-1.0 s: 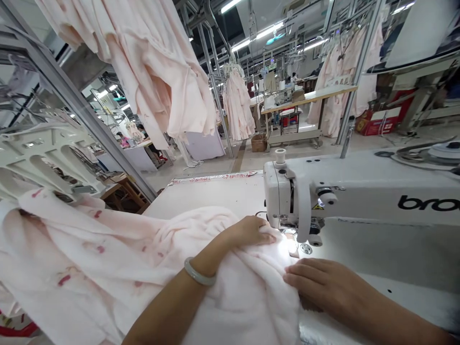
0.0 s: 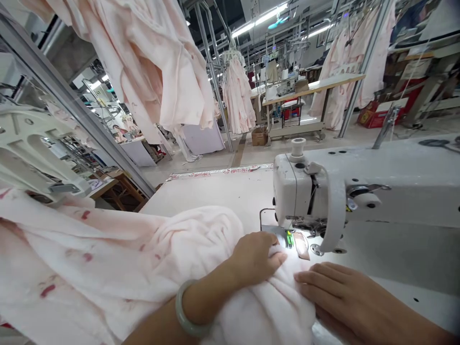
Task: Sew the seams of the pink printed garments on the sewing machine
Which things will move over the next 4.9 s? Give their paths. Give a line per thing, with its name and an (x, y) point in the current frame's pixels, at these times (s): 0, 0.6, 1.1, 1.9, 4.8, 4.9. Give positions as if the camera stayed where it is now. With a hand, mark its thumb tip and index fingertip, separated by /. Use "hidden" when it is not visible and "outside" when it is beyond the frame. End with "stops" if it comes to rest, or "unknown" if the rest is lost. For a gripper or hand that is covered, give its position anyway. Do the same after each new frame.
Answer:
pink printed fleece garment: (190, 247) (193, 250) (194, 249) (191, 245) (197, 256) (197, 254)
left hand: (285, 255)/(274, 257) (287, 254)/(279, 253) (282, 252)/(279, 250) (281, 238)/(281, 240) (279, 257)/(281, 250) (284, 259)/(274, 248)
right hand: (314, 295)/(298, 292) (312, 287)/(290, 267) (311, 288)/(295, 277) (309, 272)/(289, 257) unknown

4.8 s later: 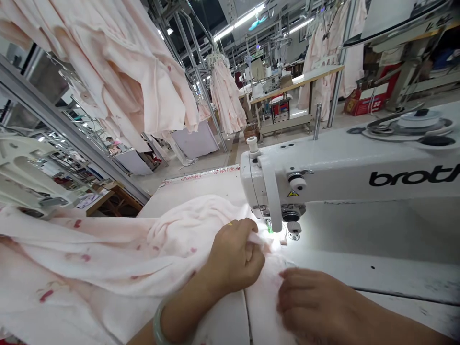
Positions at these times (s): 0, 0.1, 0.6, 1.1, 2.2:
left hand: (254, 244)/(255, 238) (261, 246)/(252, 237) (265, 257)/(273, 257) (264, 257)/(269, 253) (265, 253)/(276, 247)

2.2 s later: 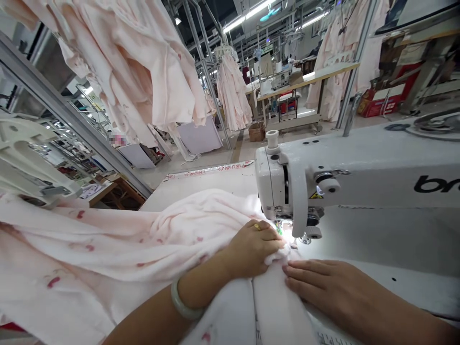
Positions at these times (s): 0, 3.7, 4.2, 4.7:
pink printed fleece garment: (187, 241) (189, 288) (192, 288) (192, 284)
left hand: (273, 255)/(285, 250) outside outside outside

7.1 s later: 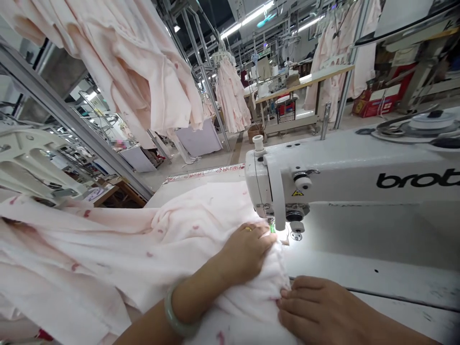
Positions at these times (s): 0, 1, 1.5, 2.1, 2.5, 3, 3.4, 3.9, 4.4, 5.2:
pink printed fleece garment: (197, 241) (194, 240) (195, 236) (195, 234) (196, 232) stops
left hand: (268, 248)/(277, 243) (270, 256)/(276, 252) (268, 245)/(278, 239) (267, 259)/(279, 250) (262, 240)/(273, 238) (268, 262)/(270, 253) (259, 236)/(255, 248) (264, 231)/(256, 244) (265, 250)/(267, 249) (263, 257)/(273, 259)
right hand: (296, 320)/(276, 329) (288, 289)/(276, 297) (282, 264)/(272, 275) (284, 264)/(274, 275) (284, 255)/(274, 265) (285, 248)/(279, 254) (286, 260)/(273, 262) (288, 248)/(271, 248) (286, 258)/(277, 258) (291, 264)/(285, 275)

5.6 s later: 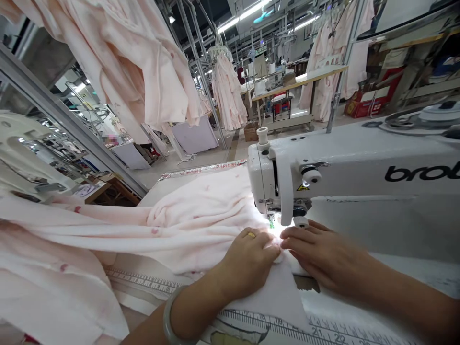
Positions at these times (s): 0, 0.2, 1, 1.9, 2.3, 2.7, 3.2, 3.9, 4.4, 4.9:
left hand: (271, 253)/(278, 255) (270, 255)/(276, 257) (262, 238)/(271, 236) (266, 238)/(271, 236) (268, 236)/(267, 239) (251, 244)/(257, 247) (264, 265)/(280, 254) (271, 258)/(279, 252) (266, 260)/(272, 261) (266, 267)/(277, 262)
right hand: (297, 250)/(281, 253) (289, 251)/(276, 252) (293, 240)/(292, 248) (290, 242)/(278, 236) (290, 275)/(276, 275) (295, 294)/(270, 291) (302, 312)/(289, 318) (303, 311)/(284, 307) (297, 305)/(281, 307) (294, 247)/(287, 252)

